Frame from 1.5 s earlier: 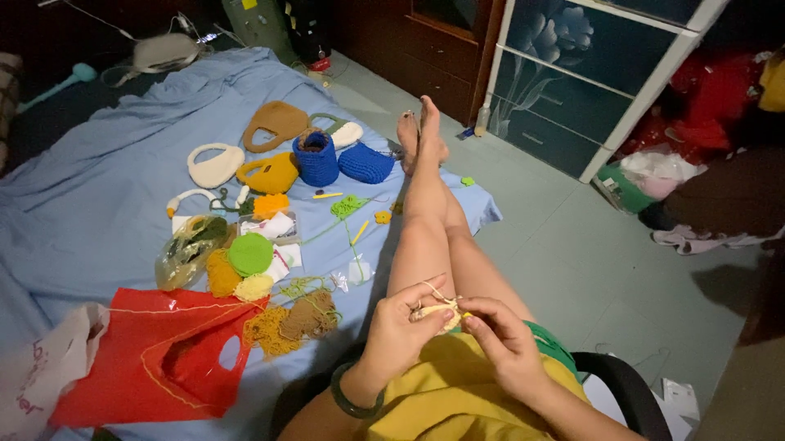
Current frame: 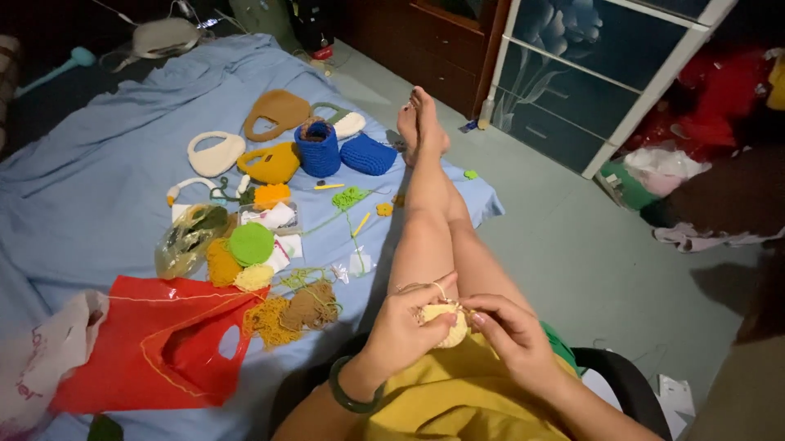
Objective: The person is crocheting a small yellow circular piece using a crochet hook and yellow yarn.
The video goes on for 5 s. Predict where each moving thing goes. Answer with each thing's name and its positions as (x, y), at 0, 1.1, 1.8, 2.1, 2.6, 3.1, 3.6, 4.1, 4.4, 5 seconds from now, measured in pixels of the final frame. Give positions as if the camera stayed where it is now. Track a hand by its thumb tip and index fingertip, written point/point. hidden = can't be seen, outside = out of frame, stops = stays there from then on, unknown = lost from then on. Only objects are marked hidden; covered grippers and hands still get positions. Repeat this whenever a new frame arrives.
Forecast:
small pale yellow crochet piece: (446, 325) (452, 345) (441, 328) (441, 321) (422, 287) (439, 311) (444, 326) (450, 304) (442, 313) (441, 348)
left hand: (451, 315)/(454, 272) (459, 339)/(467, 324) (446, 322)/(459, 311) (443, 319)/(461, 303) (445, 303)/(454, 280) (444, 306)/(444, 281) (440, 315)/(454, 288) (457, 308)/(466, 282) (454, 312)/(456, 303) (445, 341)/(439, 337)
right hand: (478, 317)/(462, 305) (488, 331)/(467, 319) (506, 335)/(464, 320) (504, 334)/(460, 314) (473, 314)/(460, 300) (491, 320)/(458, 298) (482, 321)/(456, 309) (479, 315)/(461, 302) (478, 317)/(466, 305) (498, 330)/(475, 324)

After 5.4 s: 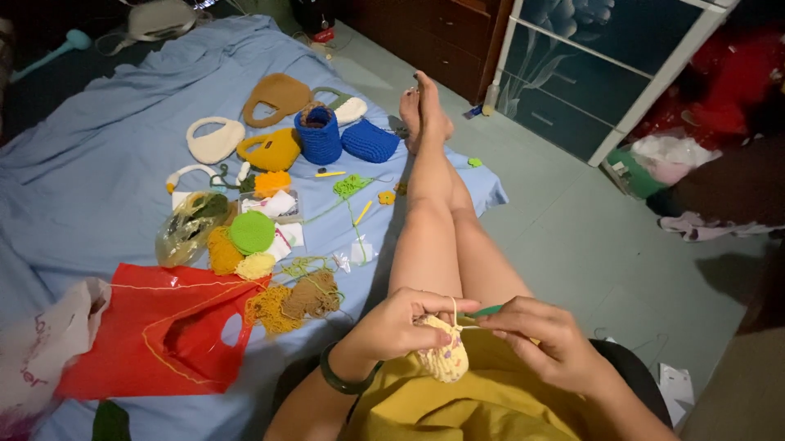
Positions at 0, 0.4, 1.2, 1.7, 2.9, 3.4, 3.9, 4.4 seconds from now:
small pale yellow crochet piece: (444, 350) (445, 349) (453, 333) (446, 317) (446, 321) (446, 325) (455, 301) (445, 335)
yellow-handled crochet hook: (482, 327) (483, 331) (478, 322) hidden (472, 310) (473, 315) (474, 302) (475, 315)
left hand: (449, 340)/(480, 307) (455, 340)/(476, 314) (457, 329)/(459, 323) (448, 319)/(457, 313) (442, 310)/(454, 302) (438, 313)/(461, 286) (458, 302)/(461, 279) (449, 323)/(443, 331)
right hand: (507, 330)/(480, 322) (502, 331)/(483, 325) (497, 328)/(470, 320) (510, 332)/(464, 311) (495, 322)/(459, 302) (491, 321)/(455, 302) (481, 309)/(465, 295) (500, 321)/(476, 312)

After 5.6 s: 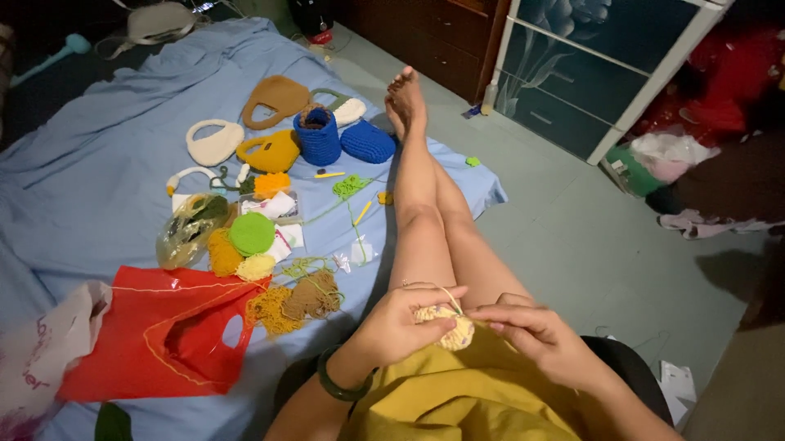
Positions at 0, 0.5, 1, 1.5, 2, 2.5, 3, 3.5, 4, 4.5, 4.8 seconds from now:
small pale yellow crochet piece: (449, 328) (443, 312) (437, 296) (445, 322) (454, 312) (444, 320) (438, 340) (450, 338) (443, 326) (424, 279) (439, 297)
yellow-handled crochet hook: (478, 321) (469, 311) (466, 300) (473, 314) (473, 309) (464, 306) (472, 320) (475, 322) (465, 318) (467, 302) (466, 301)
left hand: (454, 323)/(466, 293) (447, 308)/(454, 304) (450, 295)/(446, 299) (436, 310)/(457, 294) (450, 303)/(462, 275) (444, 307)/(430, 311) (443, 327)/(441, 331) (455, 328)/(453, 318) (446, 321)/(461, 301) (449, 301)/(454, 268) (450, 298)/(448, 264)
right hand: (500, 324)/(468, 314) (502, 325)/(464, 304) (473, 306)/(464, 294) (497, 321)/(458, 305) (483, 310)/(457, 297) (477, 312)/(463, 304) (503, 320)/(476, 318) (486, 325)/(463, 317) (506, 329)/(463, 318) (478, 309)/(461, 296) (474, 308)/(465, 297)

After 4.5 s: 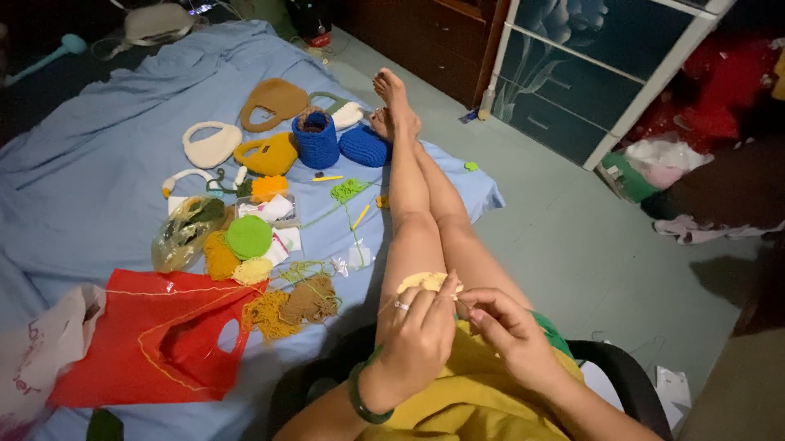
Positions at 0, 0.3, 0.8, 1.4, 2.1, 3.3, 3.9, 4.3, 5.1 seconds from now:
small pale yellow crochet piece: (424, 283) (438, 302) (442, 318) (444, 307) (441, 345) (442, 331) (446, 284) (439, 305) (422, 279)
yellow-handled crochet hook: (466, 306) (466, 305) (472, 315) (471, 311) (475, 324) (464, 322) (462, 304) (460, 299) (468, 303)
left hand: (449, 306)/(454, 273) (450, 302)/(448, 269) (442, 311)/(450, 300) (454, 306)/(454, 271) (445, 333)/(464, 302) (446, 326)/(460, 305) (451, 297)/(448, 267) (445, 303)/(447, 275) (447, 304)/(460, 276)
right hand: (478, 314)/(461, 300) (474, 313)/(464, 301) (494, 320)/(457, 307) (477, 314)/(463, 304) (507, 325)/(478, 322) (512, 332)/(461, 322) (470, 307)/(463, 295) (493, 313)/(461, 297) (481, 312)/(459, 295)

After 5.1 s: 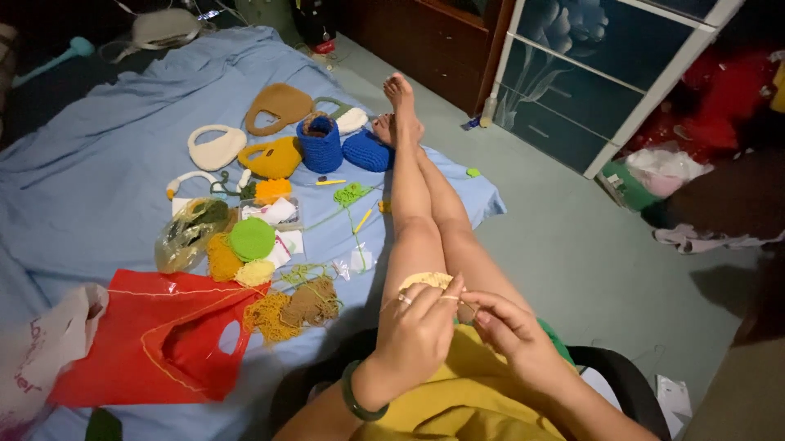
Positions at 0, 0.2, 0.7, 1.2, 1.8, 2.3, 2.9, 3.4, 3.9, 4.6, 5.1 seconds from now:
small pale yellow crochet piece: (426, 282) (448, 308) (446, 330) (444, 353) (446, 353) (448, 347) (456, 340) (456, 336) (454, 340) (445, 353) (457, 344)
yellow-handled crochet hook: (470, 307) (471, 317) (469, 317) (477, 333) (482, 336) (486, 333) (476, 325) (477, 327) (483, 328) (483, 334) (476, 328)
left hand: (450, 307)/(463, 279) (455, 310)/(459, 285) (444, 328)/(457, 301) (433, 342)/(474, 313) (436, 341)/(475, 318) (442, 341)/(476, 312) (445, 336)/(476, 312) (453, 334)/(476, 299) (450, 339)/(440, 334) (435, 342)/(474, 311) (453, 338)/(463, 317)
right hand: (483, 316)/(461, 299) (477, 319)/(463, 303) (495, 325)/(471, 317) (513, 332)/(482, 330) (515, 335)/(483, 330) (508, 335)/(483, 328) (511, 335)/(479, 326) (488, 331)/(474, 327) (492, 333)/(479, 325) (499, 337)/(481, 327) (483, 333)/(466, 321)

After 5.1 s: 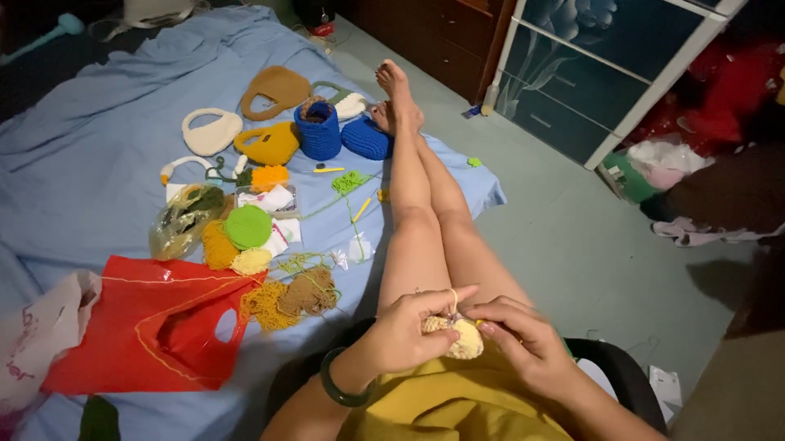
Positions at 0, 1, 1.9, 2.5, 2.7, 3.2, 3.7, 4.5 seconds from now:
small pale yellow crochet piece: (459, 338) (460, 347) (451, 351) (457, 332) (455, 332) (421, 273) (443, 290) (444, 303)
yellow-handled crochet hook: (478, 322) (482, 325) (493, 337) (495, 320) (498, 320) (486, 292) (479, 304) (483, 304)
left hand: (454, 333)/(465, 311) (456, 343)/(481, 297) (439, 342)/(486, 316) (458, 330)/(467, 324) (455, 328)/(465, 319) (447, 295)/(457, 294) (450, 300)/(454, 297) (444, 301)/(446, 291)
right hand: (486, 328)/(469, 315) (508, 328)/(483, 319) (514, 334)/(488, 330) (506, 323)/(493, 322) (512, 326)/(497, 319) (504, 302)/(498, 293) (485, 310)/(471, 299) (485, 313)/(479, 302)

